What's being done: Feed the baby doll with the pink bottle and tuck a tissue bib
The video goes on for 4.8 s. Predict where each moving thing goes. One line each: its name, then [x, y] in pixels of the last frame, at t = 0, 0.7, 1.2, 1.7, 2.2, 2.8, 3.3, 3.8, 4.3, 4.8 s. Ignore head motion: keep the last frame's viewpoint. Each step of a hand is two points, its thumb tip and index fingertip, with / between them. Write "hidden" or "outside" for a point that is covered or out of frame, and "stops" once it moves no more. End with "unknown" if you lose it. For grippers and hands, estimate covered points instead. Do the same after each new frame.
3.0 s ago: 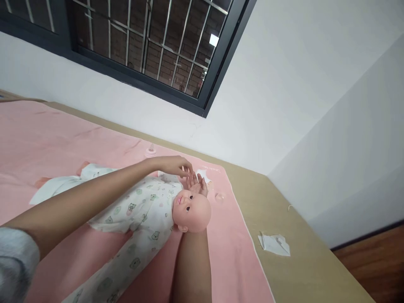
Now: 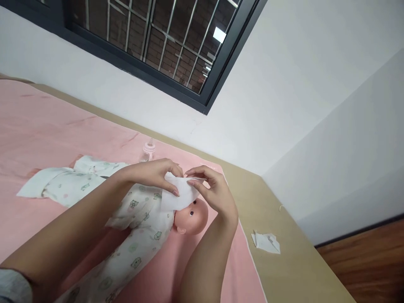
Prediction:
white tissue: [179, 192] [183, 186] [176, 214] [174, 211] [178, 204] [181, 199] [179, 205] [180, 206] [180, 201] [173, 206]
right hand: [190, 179]/[186, 174] [208, 172]/[214, 156] [208, 187]/[208, 177] [200, 187]/[197, 180] [193, 188]/[189, 185] [192, 185]/[190, 183] stops

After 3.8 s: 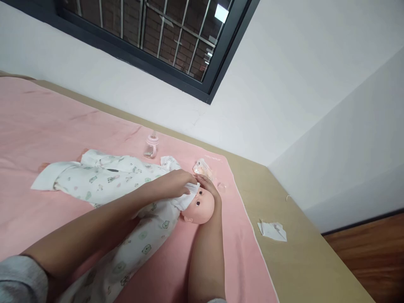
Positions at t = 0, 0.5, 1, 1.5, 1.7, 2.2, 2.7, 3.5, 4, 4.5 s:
white tissue: [186, 196] [186, 192] [179, 197] [178, 200] [180, 196] [182, 191] [184, 190] [185, 196] [189, 172] [182, 168]
left hand: [186, 189]/[191, 189] [186, 185]/[192, 183] [183, 190]/[187, 187] [181, 193]/[186, 189] [180, 190]/[186, 188] [180, 183]/[186, 187] [182, 181]/[190, 183] [184, 187]/[187, 191] [191, 170]/[194, 170] [183, 165]/[187, 165]
right hand: [198, 175]/[196, 174] [198, 175]/[198, 174] [199, 175]/[198, 173] [198, 176]/[198, 174] [198, 176]/[198, 173] [198, 176]/[198, 174] [199, 176]/[198, 174] [197, 176]/[198, 174] [210, 172]/[207, 164] [189, 167]/[195, 155]

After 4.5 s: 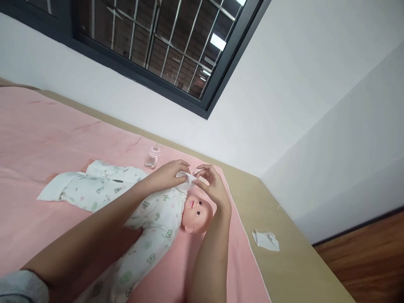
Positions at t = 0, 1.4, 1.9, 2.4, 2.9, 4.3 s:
pink baby bottle: [153, 157] [150, 156] [150, 156] [151, 156] [151, 156] [179, 157]
white tissue: [186, 180] [203, 177] stops
clear bottle cap: [218, 197] [218, 197] [218, 197] [218, 197] [218, 197] [234, 183]
left hand: [186, 177]/[189, 177] [151, 151]/[152, 151] [148, 150]/[149, 150] [142, 146]/[142, 145] [145, 141]/[142, 131] [176, 163]/[182, 150]
right hand: [192, 179]/[197, 169] [211, 177]/[210, 174] [214, 181]/[212, 179] [212, 182]/[211, 181] [197, 189]/[195, 187] [227, 182]/[238, 179]

